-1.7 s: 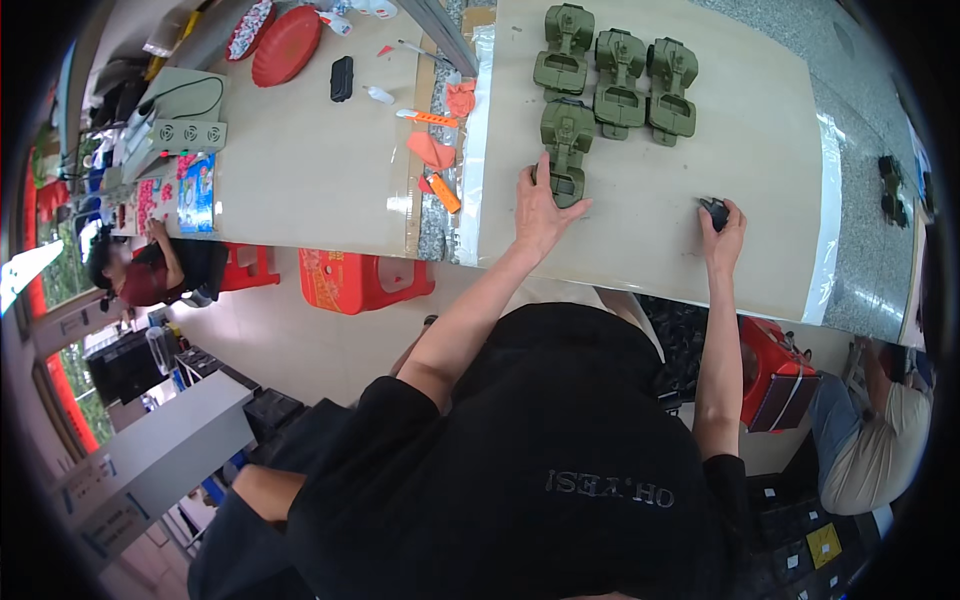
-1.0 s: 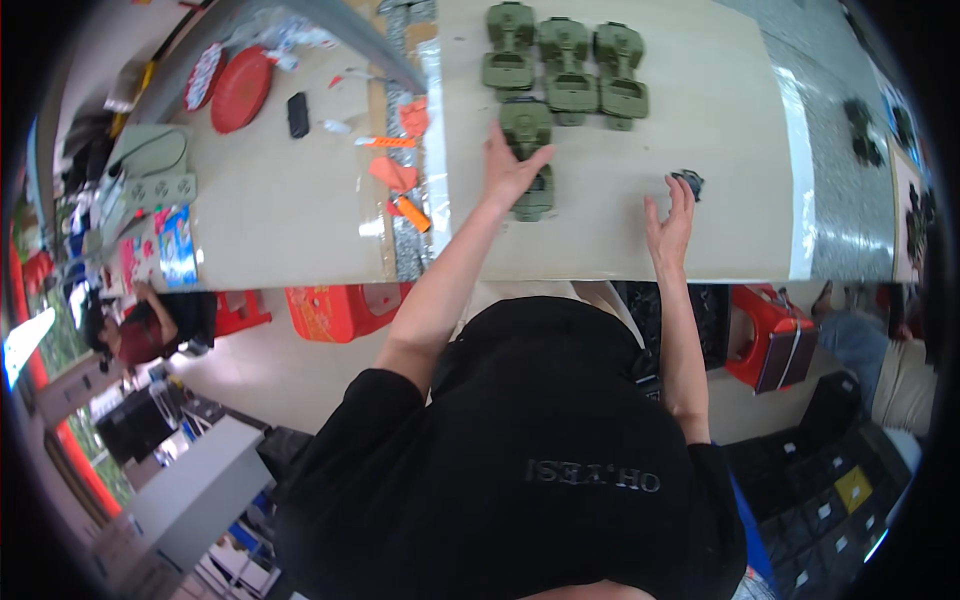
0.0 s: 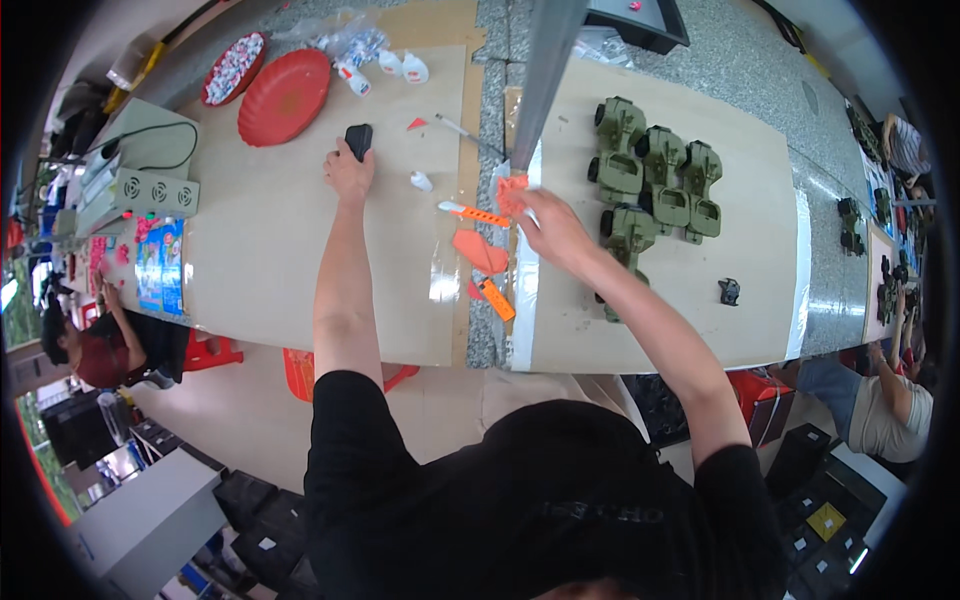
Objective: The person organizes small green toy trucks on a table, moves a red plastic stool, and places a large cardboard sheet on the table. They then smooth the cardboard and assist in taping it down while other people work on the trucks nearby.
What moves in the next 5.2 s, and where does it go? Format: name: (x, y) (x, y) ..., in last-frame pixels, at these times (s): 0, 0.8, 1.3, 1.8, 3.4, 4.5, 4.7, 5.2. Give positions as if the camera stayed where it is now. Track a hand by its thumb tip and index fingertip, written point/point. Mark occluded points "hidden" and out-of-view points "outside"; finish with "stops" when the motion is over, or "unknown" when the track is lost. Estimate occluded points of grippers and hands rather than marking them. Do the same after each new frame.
black case: (358, 141) (303, 277) hidden hidden hidden hidden hidden hidden
small white glue bottle and thin tool: (422, 180) (428, 178) (480, 86) outside hidden hidden hidden hidden
orange cloth piece: (480, 250) (480, 250) (480, 250) (480, 250) (480, 250) (493, 256) (500, 260) hidden
left hand: (371, 152)/(337, 142) (311, 279)/(292, 258) unknown
right hand: (520, 212)/(512, 194) (427, 189)/(434, 180) (479, 126)/(494, 94) (554, 59)/(570, 24) unknown

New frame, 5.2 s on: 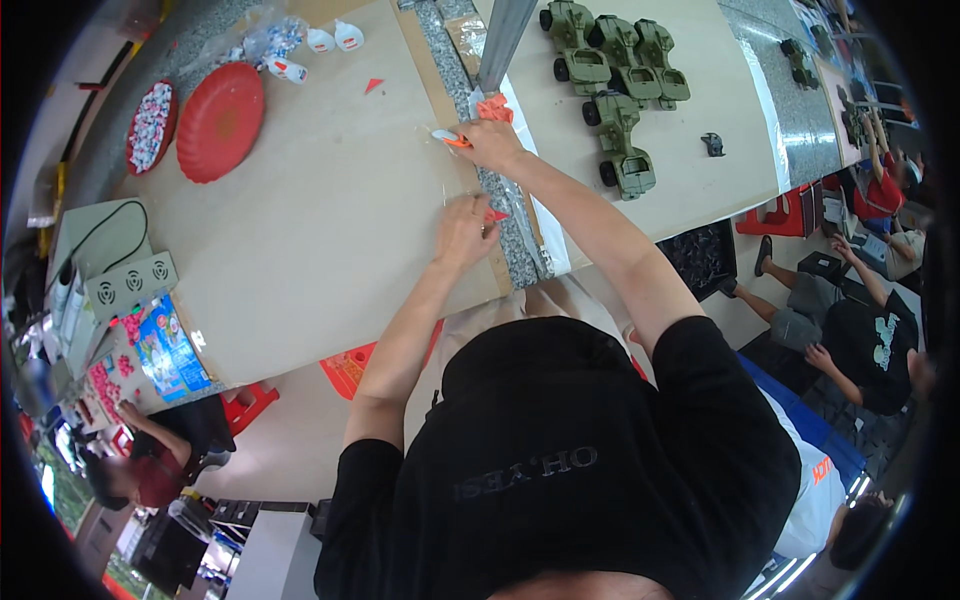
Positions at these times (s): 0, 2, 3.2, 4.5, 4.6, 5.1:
white glue bottle with red cap: (286, 69) (286, 69) (306, 72) hidden hidden hidden
pair of white glue bottles: (334, 37) (334, 37) (315, 40) hidden hidden hidden
right hand: (470, 145)/(465, 133) outside (326, 61)/(323, 51) unknown

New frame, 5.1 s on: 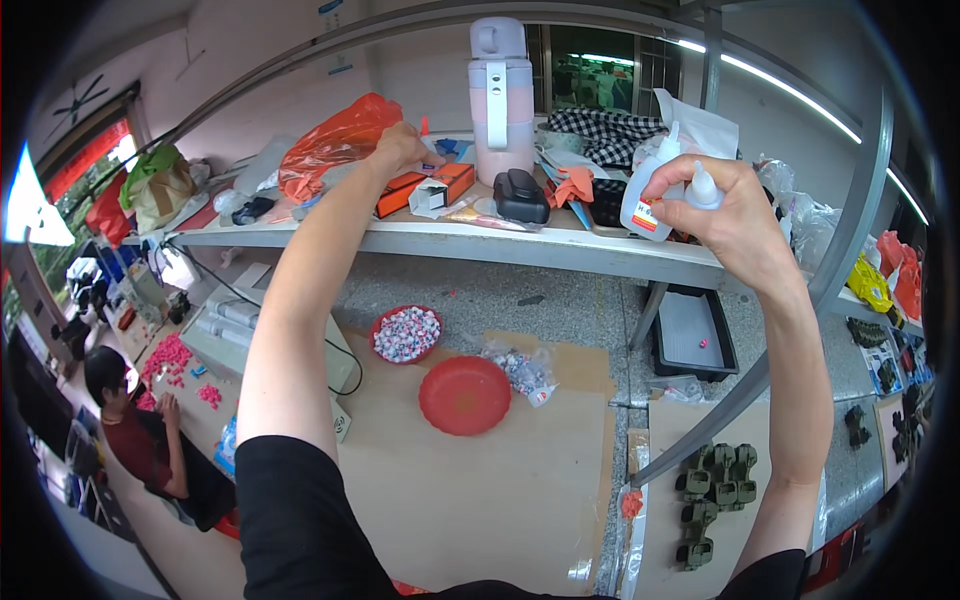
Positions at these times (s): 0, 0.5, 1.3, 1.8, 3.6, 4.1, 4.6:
white glue bottle with red cap: (426, 144) (434, 141) (439, 141) (433, 139) hidden hidden (432, 116)
pair of white glue bottles: (669, 193) (648, 129) (615, 143) (618, 147) hidden hidden (585, 164)
white glue bottle with red label: (538, 391) (538, 391) (538, 391) (538, 391) (538, 391) (542, 395) (551, 409)
left hand: (440, 163)/(417, 144) (450, 162)/(428, 156) (449, 158)/(438, 158) (444, 159)/(434, 156) (361, 315)/(359, 295) (451, 510)/(454, 511) (456, 517)/(458, 517)
right hand: (663, 209)/(653, 201) (641, 143)/(630, 126) (608, 138)/(608, 130) (608, 167)/(618, 152) unknown

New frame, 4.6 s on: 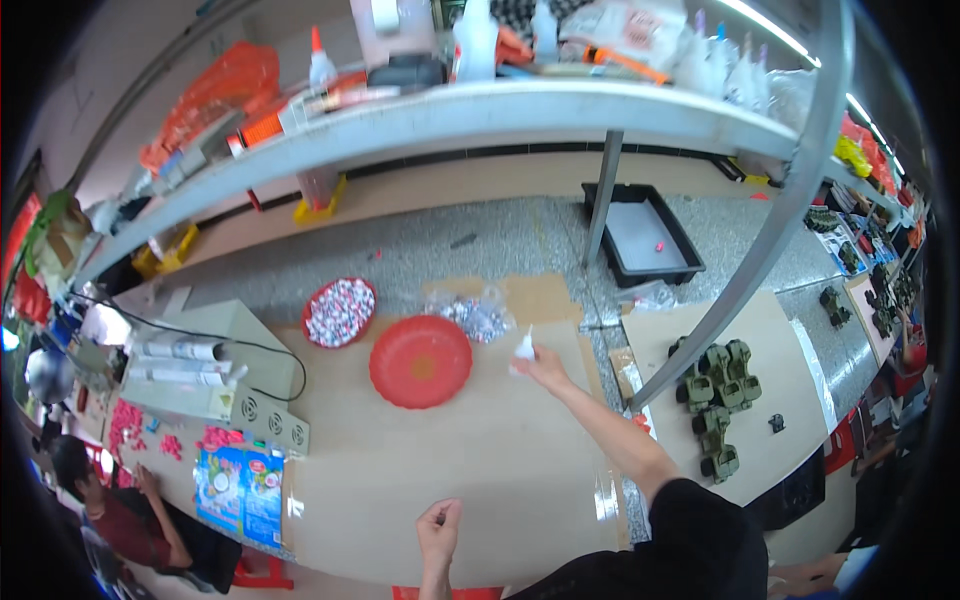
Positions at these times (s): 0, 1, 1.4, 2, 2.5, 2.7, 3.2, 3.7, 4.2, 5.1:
white glue bottle with red label: (523, 352) (285, 100) (270, 98) hidden hidden hidden hidden hidden hidden (269, 114)
clear bag of small parts: (473, 315) (473, 315) (473, 315) (473, 315) (473, 315) (465, 307) (453, 275) (433, 359) (430, 355) (320, 455)
large red scalloped plate: (420, 361) (420, 361) (420, 361) (420, 361) (420, 361) (420, 361) (420, 361) (420, 361) (420, 361) (326, 471)
left hand: (459, 503)/(461, 502) (231, 271)/(229, 260) (274, 336)/(274, 324) (408, 429)/(423, 410) (435, 527)/(444, 522) (443, 525)/(451, 520) (403, 484)/(406, 476) (405, 482)/(407, 475) (400, 422)/(412, 431) (268, 524)/(273, 526)
right hand: (512, 362)/(521, 356) (262, 118)/(301, 87) (251, 141)/(271, 112) (519, 335)/(529, 321) (461, 309)/(490, 267) (449, 306)/(454, 282) (458, 240)/(457, 241) (421, 327)/(423, 323) (510, 436)/(514, 422) (563, 463)/(558, 452)

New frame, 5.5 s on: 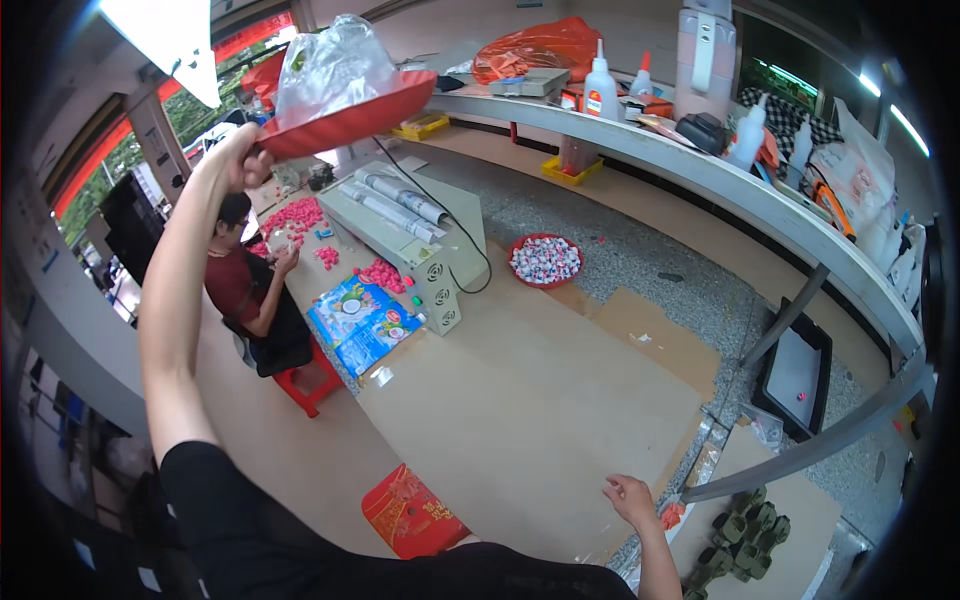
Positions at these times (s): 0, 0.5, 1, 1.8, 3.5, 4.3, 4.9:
clear bag of small parts: (333, 75) (386, 54) hidden hidden hidden hidden hidden
large red scalloped plate: (345, 120) (391, 79) hidden hidden hidden hidden hidden
crumpled orange cloth: (672, 516) (672, 516) (672, 516) (669, 551) hidden hidden hidden
left hand: (279, 139)/(272, 147) (347, 79)/(352, 86) (339, 100)/(341, 103) (630, 504)/(637, 501) (823, 554)/(831, 539) outside unknown
right hand: (607, 492)/(612, 480) (598, 522)/(606, 515) (610, 537)/(615, 537) (657, 548)/(657, 543) outside unknown

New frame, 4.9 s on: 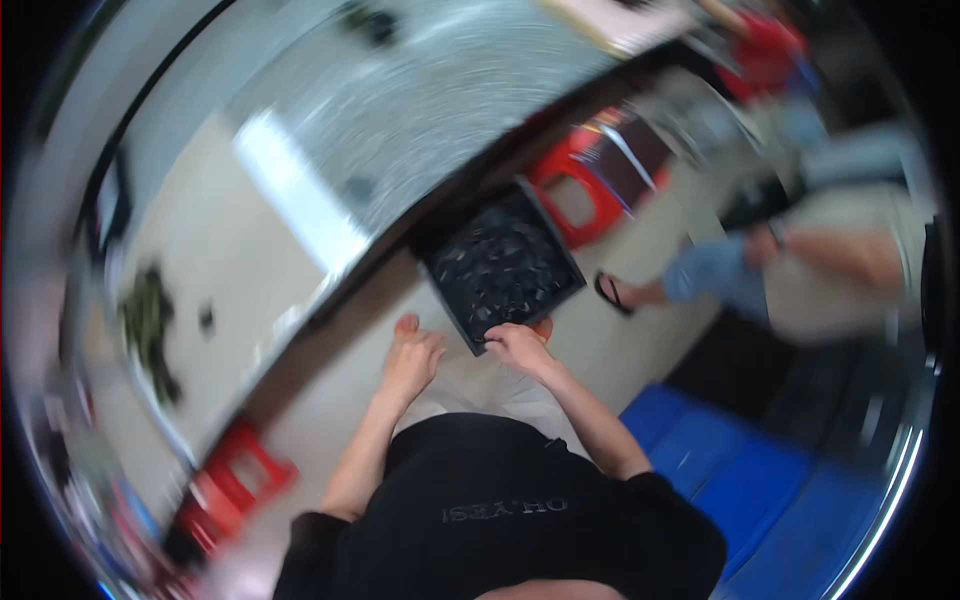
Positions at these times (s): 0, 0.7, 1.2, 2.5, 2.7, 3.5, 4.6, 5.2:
red plastic stool: (400, 540) (400, 540) (393, 516) (381, 400) stops
red stool with taped brown cushion: (603, 172) (603, 172) (603, 172) (603, 172) (603, 172) (654, 190) outside (272, 466)
left hand: (444, 356)/(443, 344) (443, 497)/(443, 497) (422, 514)/(416, 511) (413, 414)/(407, 409) (442, 431)/(441, 431) (569, 360)/(564, 360) outside (272, 510)/(271, 500)
right hand: (491, 346)/(491, 336) (516, 352)/(518, 349) (505, 385)/(508, 380) (581, 328)/(578, 326) (640, 239)/(630, 245) (684, 216)/(669, 217) (367, 551)/(357, 548) (287, 424)/(293, 428)

